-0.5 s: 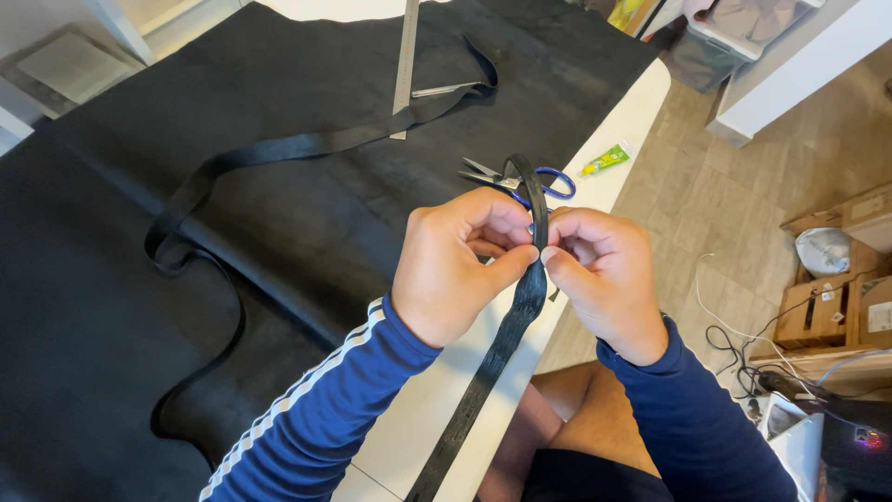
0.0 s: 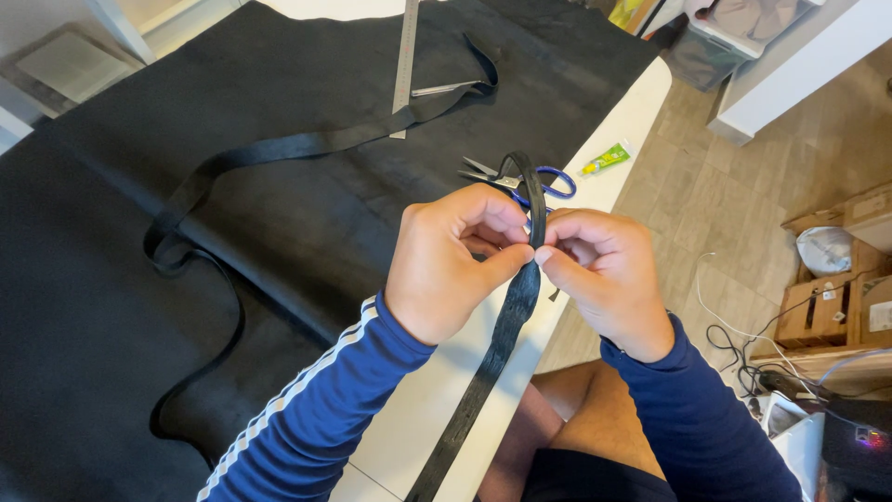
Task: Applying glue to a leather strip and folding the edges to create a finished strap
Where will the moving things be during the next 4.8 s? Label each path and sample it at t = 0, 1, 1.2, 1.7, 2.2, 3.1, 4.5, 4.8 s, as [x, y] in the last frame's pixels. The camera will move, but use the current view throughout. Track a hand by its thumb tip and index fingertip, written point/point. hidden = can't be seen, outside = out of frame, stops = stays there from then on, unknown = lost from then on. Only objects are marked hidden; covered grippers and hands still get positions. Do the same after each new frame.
left hand: [533, 248]/[525, 231] [527, 245]/[520, 217] [527, 246]/[515, 226] [530, 234]/[507, 217] [530, 248]/[511, 219] [528, 240]/[505, 225] stops

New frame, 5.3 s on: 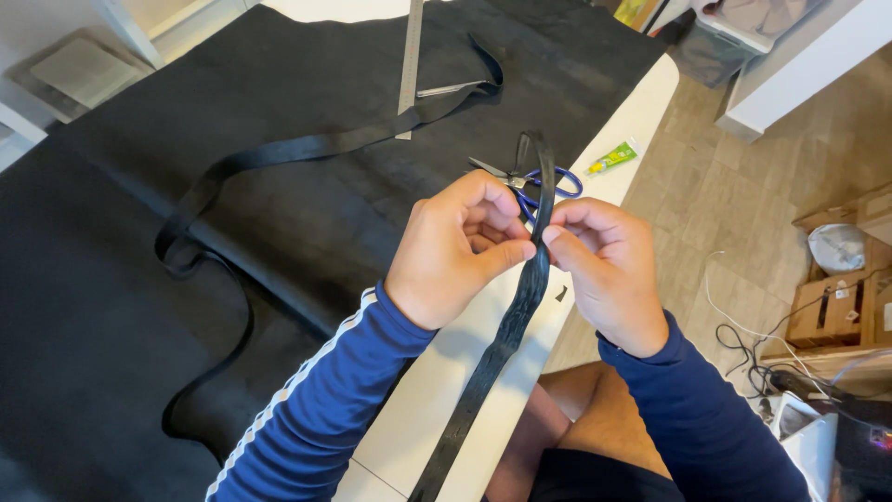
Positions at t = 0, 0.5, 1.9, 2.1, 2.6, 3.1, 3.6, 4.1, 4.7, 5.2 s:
left hand: [535, 251]/[515, 223] [535, 252]/[514, 223] [532, 243]/[511, 232] [537, 248]/[509, 231] [527, 237]/[506, 220] [534, 243]/[516, 231] [532, 247]/[513, 217] [531, 246]/[516, 218] [532, 243]/[510, 212] [526, 234]/[503, 215]
right hand: [547, 230]/[548, 235] [535, 252]/[538, 242] [537, 252]/[540, 248] [535, 251]/[541, 254] [545, 247]/[532, 240] [536, 248]/[541, 251] [546, 235]/[548, 234] [538, 245]/[543, 241] [538, 247]/[542, 250] [532, 249]/[532, 252]

